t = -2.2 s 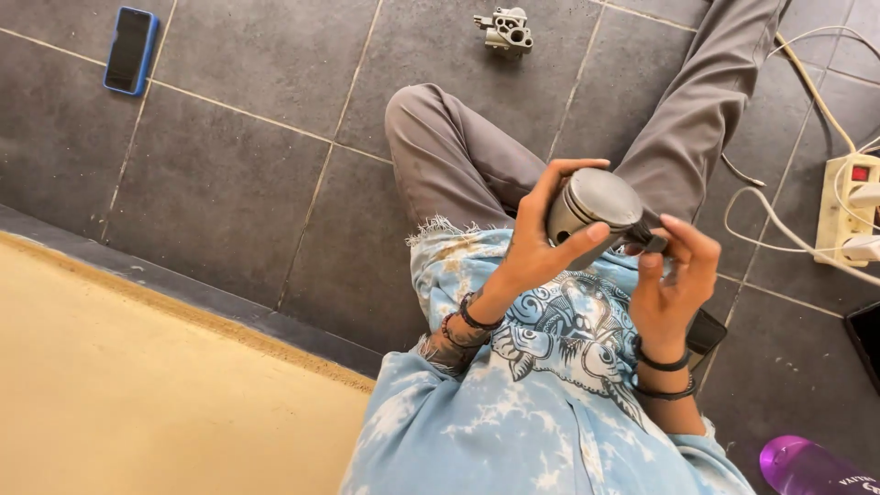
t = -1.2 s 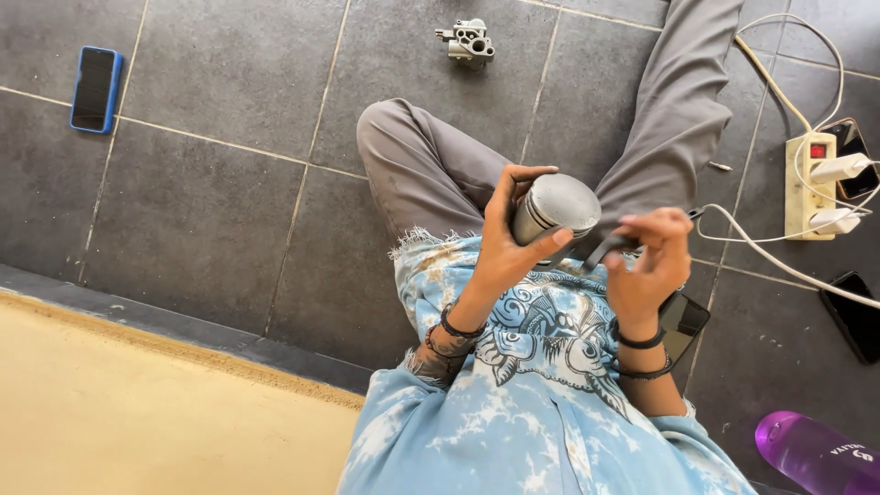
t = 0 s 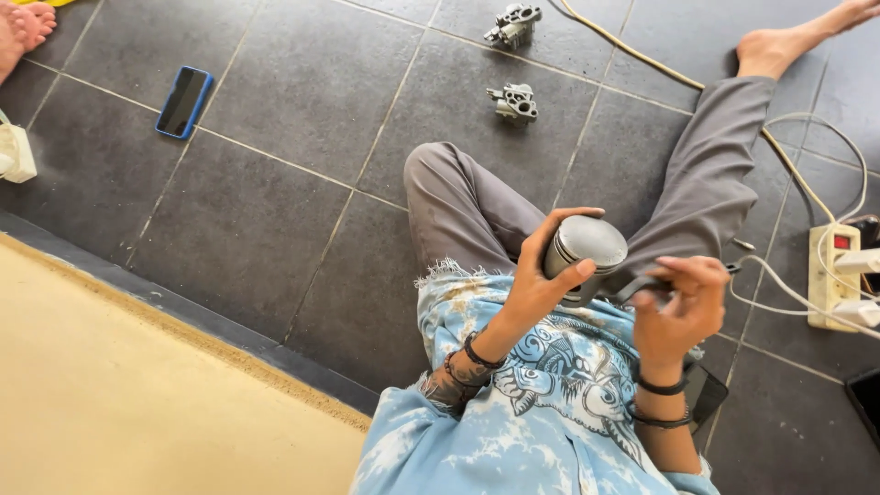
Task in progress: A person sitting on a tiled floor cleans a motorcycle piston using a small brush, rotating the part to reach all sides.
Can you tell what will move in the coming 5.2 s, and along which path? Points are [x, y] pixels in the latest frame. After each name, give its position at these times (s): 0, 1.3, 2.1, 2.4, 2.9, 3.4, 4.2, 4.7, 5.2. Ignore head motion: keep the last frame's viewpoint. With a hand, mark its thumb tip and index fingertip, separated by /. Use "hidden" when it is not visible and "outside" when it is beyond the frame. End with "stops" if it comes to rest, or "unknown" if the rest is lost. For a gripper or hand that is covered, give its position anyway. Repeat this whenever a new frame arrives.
silver metal piston: [584, 254] [585, 277] [570, 265] [544, 260] [544, 259] [548, 256] [584, 277] [574, 263] [574, 268]
small black brush: [653, 282] [662, 286] [641, 284] [615, 285] [619, 285] [623, 285] [657, 302] [641, 298] [648, 296]
left hand: [595, 269]/[596, 215] [610, 296]/[613, 242] [589, 276]/[578, 189] [562, 265]/[526, 174] [566, 268]/[518, 168] [572, 268]/[553, 184] [601, 294]/[600, 214] [570, 272]/[584, 199] [558, 252]/[582, 220]
right hand: [628, 295]/[670, 261] [647, 310]/[673, 263] [617, 297]/[656, 261] [593, 311]/[625, 259] [588, 315]/[619, 261] [592, 307]/[619, 262] [633, 322]/[670, 286] [611, 305]/[645, 278] [614, 317]/[633, 280]

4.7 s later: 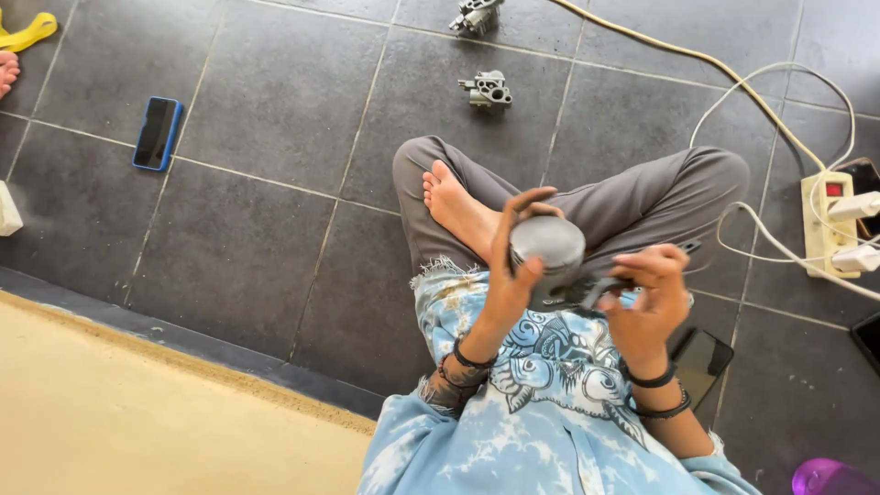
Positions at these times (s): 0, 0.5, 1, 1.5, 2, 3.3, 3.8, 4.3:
silver metal piston: [546, 256] [551, 259] [555, 271] [544, 257] [541, 256] [559, 257] [565, 253] [558, 253]
small black brush: [622, 281] [628, 278] [641, 271] [607, 282] [604, 286] [621, 267] [626, 279] [615, 279]
left hand: [540, 267]/[549, 189] [532, 245]/[555, 209] [551, 262]/[563, 219] [545, 251]/[559, 209] [552, 254]/[558, 212] [567, 249]/[579, 216] [574, 247]/[587, 208] [572, 250]/[576, 214]
right hand: [593, 292]/[624, 260] [596, 303]/[612, 263] [599, 294]/[618, 263] [581, 307]/[597, 277] [581, 304]/[593, 280] [608, 289]/[616, 262] [607, 303]/[616, 275] [603, 297]/[607, 272]

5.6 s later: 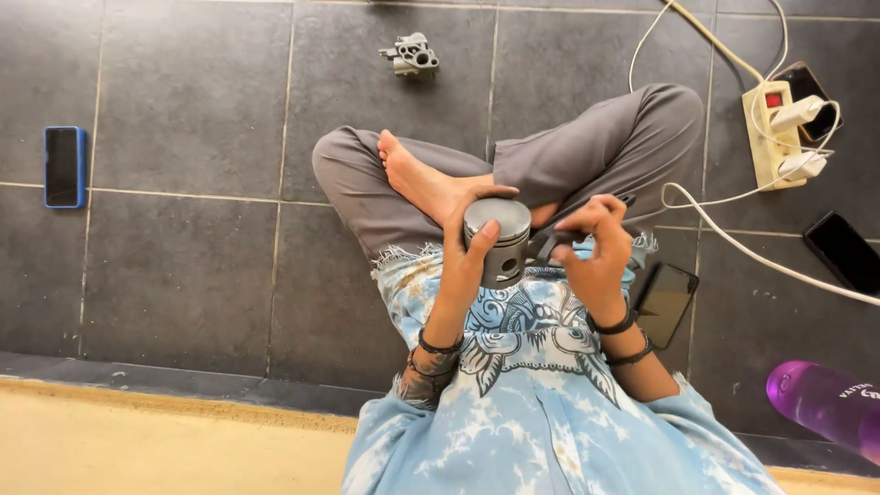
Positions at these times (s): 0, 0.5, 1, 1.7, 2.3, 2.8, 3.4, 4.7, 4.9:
silver metal piston: [498, 239] [514, 231] [490, 161] [506, 96] [508, 103] [503, 118] [485, 123] [477, 90] [475, 91]
small black brush: [568, 235] [569, 244] [559, 176] [560, 135] [523, 108] [505, 126] [535, 104] [550, 55] [550, 57]
left hand: [498, 225]/[514, 196] [525, 224]/[528, 190] [482, 147]/[494, 155] [518, 116]/[503, 73] [515, 120]/[502, 75] [506, 134]/[499, 95] [496, 145]/[485, 98] [485, 104]/[485, 47] [485, 106]/[482, 49]
right hand: [549, 259]/[556, 227] [558, 267]/[562, 230] [582, 150]/[547, 157] [568, 124]/[565, 113] [523, 112]/[521, 86] [500, 133]/[494, 107] [514, 103]/[524, 91] [508, 77]/[541, 41] [508, 81]/[539, 40]

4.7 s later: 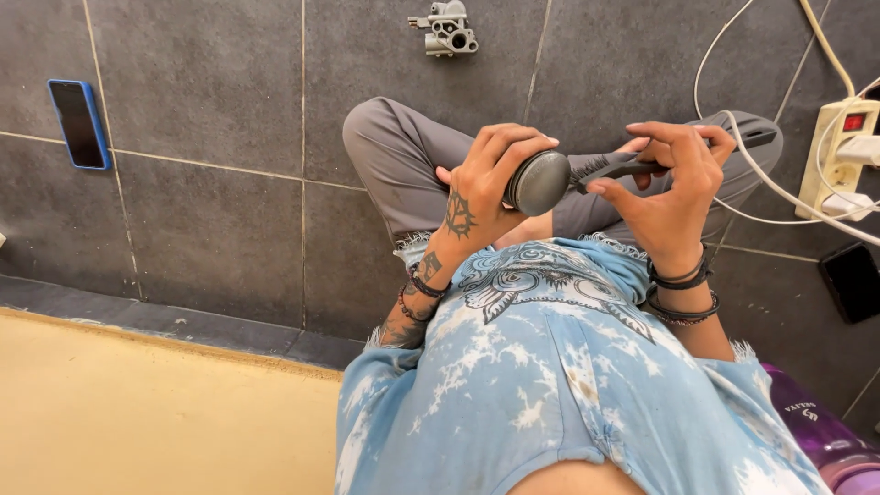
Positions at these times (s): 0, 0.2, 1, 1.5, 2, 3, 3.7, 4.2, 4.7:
silver metal piston: [535, 183] [532, 184] [564, 181] [567, 180] [574, 182] [567, 189] [553, 165] [552, 164] [563, 183]
small black brush: [635, 164] [635, 162] [678, 156] [657, 175] [641, 196] [643, 185] [623, 188] [612, 179] [631, 167]
left hand: [541, 188]/[552, 142] [542, 191]/[548, 145] [578, 170]/[587, 137] [581, 166]/[594, 139] [598, 167]/[604, 145] [582, 185]/[595, 150] [570, 141]/[582, 120] [567, 162]/[568, 122] [579, 165]/[586, 139]
right hand: [576, 183]/[627, 134] [575, 180]/[624, 133] [602, 177]/[667, 122] [581, 208]/[643, 145] [556, 249]/[606, 169] [561, 216]/[628, 155] [550, 220]/[604, 194] [545, 220]/[601, 193] [578, 209]/[627, 169]

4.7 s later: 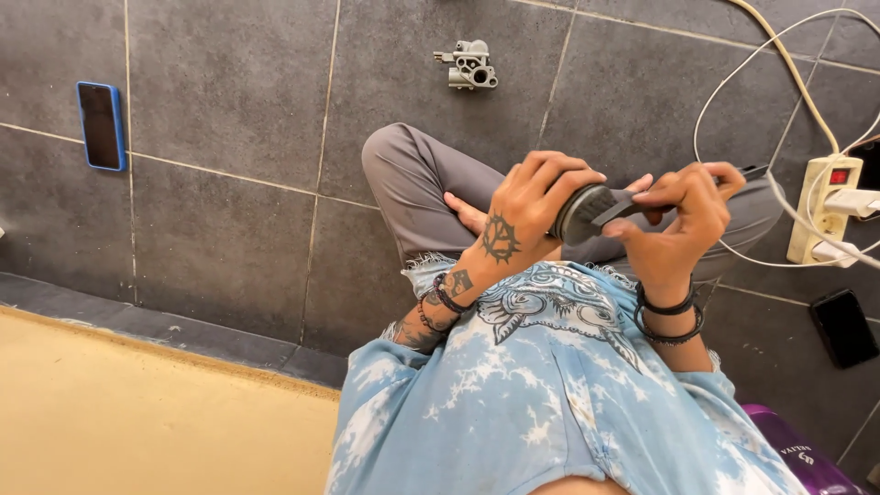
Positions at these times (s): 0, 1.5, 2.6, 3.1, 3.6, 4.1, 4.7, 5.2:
silver metal piston: [577, 213] [568, 200] [565, 194] [569, 196] [574, 200] [571, 201] [569, 220] [592, 208]
small black brush: [643, 203] [648, 189] [609, 229] [645, 196] [636, 214] [652, 201] [651, 207] [691, 213]
left hand: [593, 197]/[603, 174] [591, 188]/[592, 159] [589, 184]/[588, 155] [588, 182]/[589, 154] [594, 194]/[596, 162] [596, 193]/[592, 157] [591, 207]/[596, 179] [623, 203]/[627, 178]
right hand: [593, 239]/[637, 204] [608, 213]/[638, 190] [549, 270]/[594, 234] [610, 219]/[636, 197] [571, 255]/[610, 218] [600, 229]/[638, 203] [581, 258]/[626, 213] [630, 221]/[664, 198]

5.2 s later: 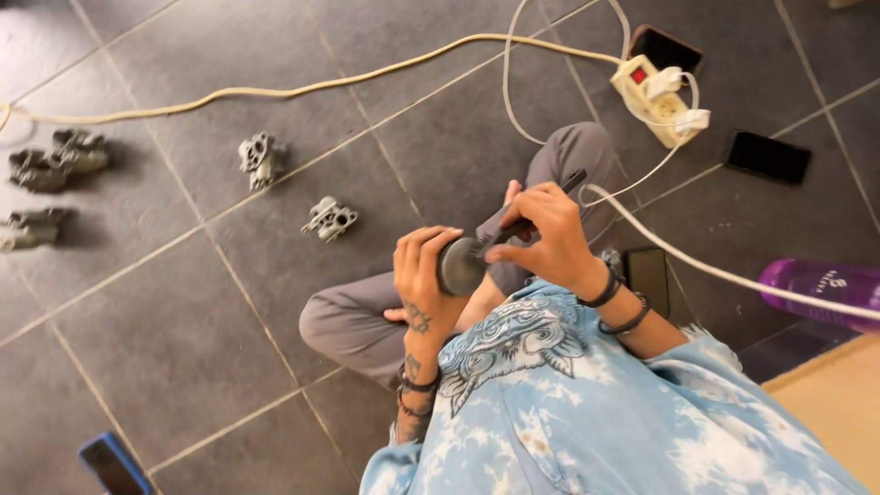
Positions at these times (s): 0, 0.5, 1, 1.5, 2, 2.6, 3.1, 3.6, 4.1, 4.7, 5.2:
silver metal piston: [459, 267] [470, 264] [485, 265] [485, 264] [502, 270] [506, 267] [513, 269] [512, 274] [520, 285] [522, 287] [514, 282]
small black brush: [520, 226] [526, 251] [529, 257] [530, 276] [544, 285] [546, 279] [551, 266] [545, 301] [553, 318] [547, 318] [541, 299]
left hand: [477, 249]/[463, 234] [488, 249]/[472, 233] [496, 255]/[490, 234] [495, 257]/[489, 235] [513, 254]/[506, 240] [517, 261]/[513, 238] [520, 273]/[519, 244] [527, 283]/[521, 248] [529, 285]/[529, 258] [527, 286]/[531, 258] [529, 287]/[520, 255]
right hand: [482, 260]/[502, 227] [491, 268]/[511, 254] [533, 260]/[524, 232] [531, 278]/[522, 251] [536, 287]/[529, 261] [540, 283]/[535, 256] [550, 267]/[544, 235] [559, 305]/[538, 286] [557, 317]/[531, 312] [552, 314]/[526, 305] [547, 311]/[538, 283]

